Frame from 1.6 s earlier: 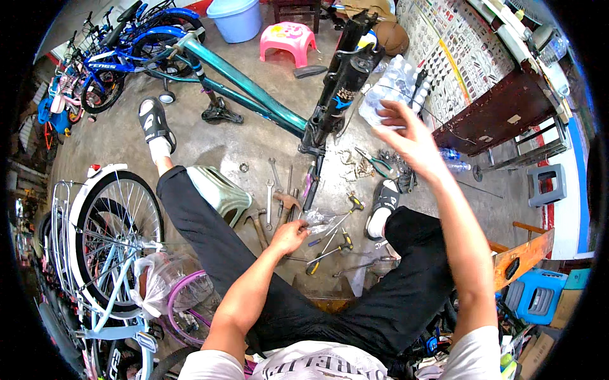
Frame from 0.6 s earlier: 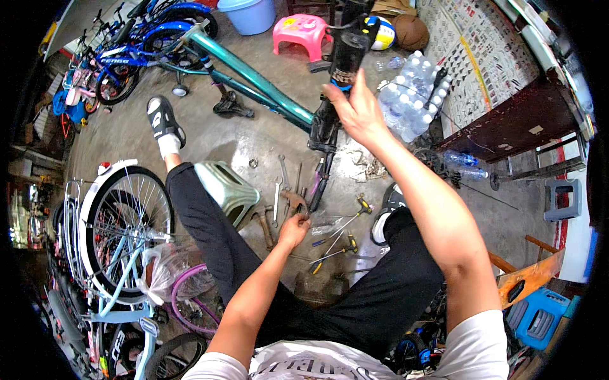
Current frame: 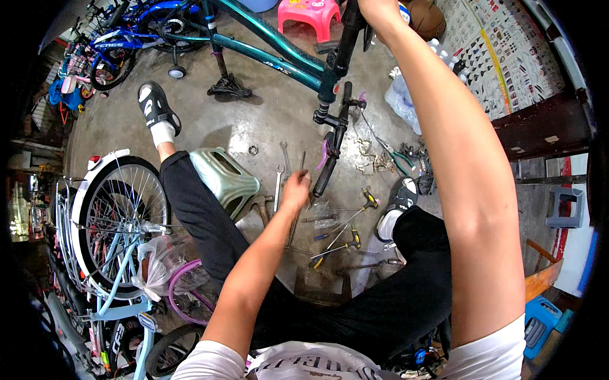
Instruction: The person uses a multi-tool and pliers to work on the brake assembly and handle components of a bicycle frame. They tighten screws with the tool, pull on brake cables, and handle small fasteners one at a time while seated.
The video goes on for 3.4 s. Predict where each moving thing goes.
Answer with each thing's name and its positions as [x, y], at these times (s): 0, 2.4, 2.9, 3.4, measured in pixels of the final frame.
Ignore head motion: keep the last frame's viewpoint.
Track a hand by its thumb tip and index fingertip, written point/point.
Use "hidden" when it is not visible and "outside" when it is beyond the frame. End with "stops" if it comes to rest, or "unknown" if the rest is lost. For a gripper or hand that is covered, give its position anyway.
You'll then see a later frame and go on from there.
purple brake lever: [324, 150] [313, 154] [320, 153] [323, 152]
left hand: [309, 177]/[305, 172] [317, 147]/[332, 151] [338, 148]/[338, 155] [341, 145]/[341, 154]

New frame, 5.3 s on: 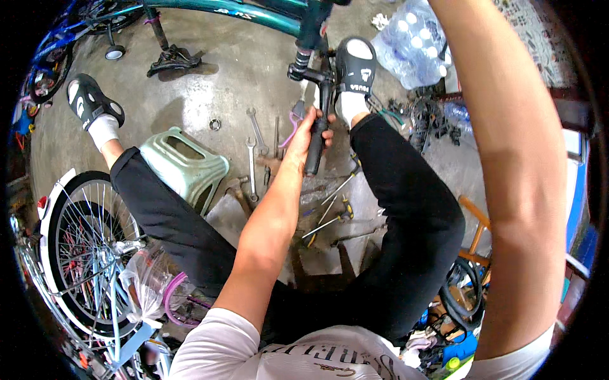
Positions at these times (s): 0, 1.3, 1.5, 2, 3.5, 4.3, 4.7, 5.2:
teal bicycle frame with fork and handlebar: [312, 26] [325, 20] [320, 14] [317, 12] [301, 58] [303, 57] [325, 78] [318, 72]
purple brake lever: [293, 123] [312, 110] [310, 105] [307, 108] [304, 110] [307, 105] [313, 97] [302, 124]
left hand: [310, 107]/[321, 115] [327, 99]/[337, 109] [328, 95]/[341, 103] [326, 92]/[337, 100] [321, 89]/[330, 98] [330, 91]/[339, 99] [335, 94]/[338, 99] [317, 99]/[326, 102]

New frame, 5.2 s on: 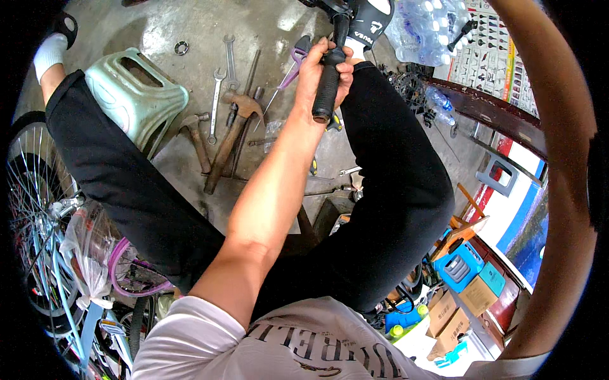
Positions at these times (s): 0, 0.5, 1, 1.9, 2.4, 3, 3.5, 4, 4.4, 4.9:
teal bicycle frame with fork and handlebar: [339, 11] outside outside outside [339, 6] outside outside outside outside outside
purple brake lever: [296, 62] [302, 59] [297, 59] [293, 73] [333, 87] [333, 82] [330, 76] [344, 58] [345, 57] [345, 82]
left hand: [322, 40]/[331, 45] [314, 52]/[336, 50] [264, 50]/[264, 44] [355, 64]/[334, 54] [348, 39]/[346, 51] [343, 35]/[343, 48] [338, 37]/[320, 43] [331, 36]/[344, 55] [324, 49]/[320, 35] [371, 60]/[340, 45]

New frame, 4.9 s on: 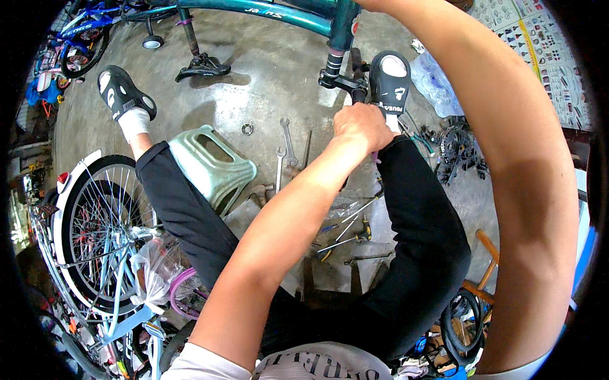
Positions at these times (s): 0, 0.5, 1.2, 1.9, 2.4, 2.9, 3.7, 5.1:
teal bicycle frame with fork and handlebar: [343, 27] [342, 26] [342, 37] [331, 69] [332, 72] [332, 72] [345, 21] [347, 28]
purple brake lever: [375, 155] [321, 131] [326, 126] [327, 135] [356, 115] [321, 134] [328, 127] [332, 127]
left hand: [391, 131]/[366, 121] [317, 122]/[347, 113] [351, 107]/[354, 121] [348, 108]/[356, 121] [379, 116]/[370, 127] [343, 111]/[351, 125] [361, 110]/[367, 118] [368, 156]/[370, 166]

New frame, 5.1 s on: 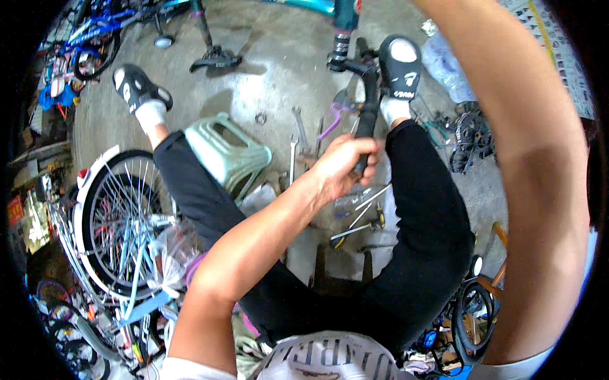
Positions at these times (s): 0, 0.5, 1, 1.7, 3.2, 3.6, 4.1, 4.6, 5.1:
teal bicycle frame with fork and handlebar: [345, 13] hidden hidden [347, 3] [328, 3] outside [346, 0] stops
blue-handled screwdriver: [343, 215] [343, 215] [337, 213] [319, 209] [344, 171] [351, 185] [353, 181] [356, 167] [351, 169]
left hand: [374, 141]/[378, 152] [340, 233]/[334, 231] [346, 220]/[344, 214] [322, 214]/[319, 193] [344, 195]/[338, 190] [350, 189]/[338, 178] [351, 180]/[341, 178] [358, 164]/[344, 161] [356, 169]/[340, 157]

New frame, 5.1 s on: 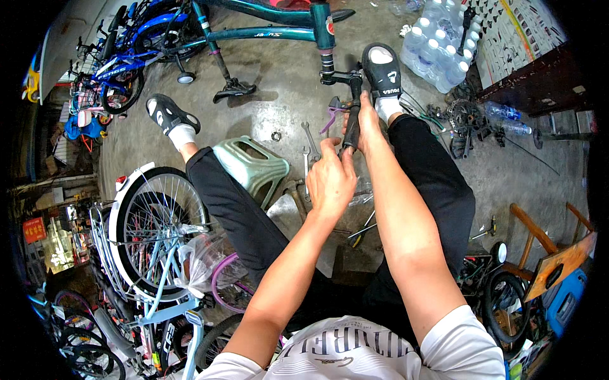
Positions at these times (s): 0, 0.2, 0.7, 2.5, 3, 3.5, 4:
blue-handled screwdriver: [341, 150] [339, 147] [341, 136] [341, 156] [338, 142] [345, 144] [348, 135]
left hand: [347, 152]/[333, 145] [346, 148]/[338, 141] [345, 137]/[347, 145] [337, 156]/[335, 149] [324, 144]/[330, 141] [340, 160]/[339, 151] [346, 146]/[337, 143]

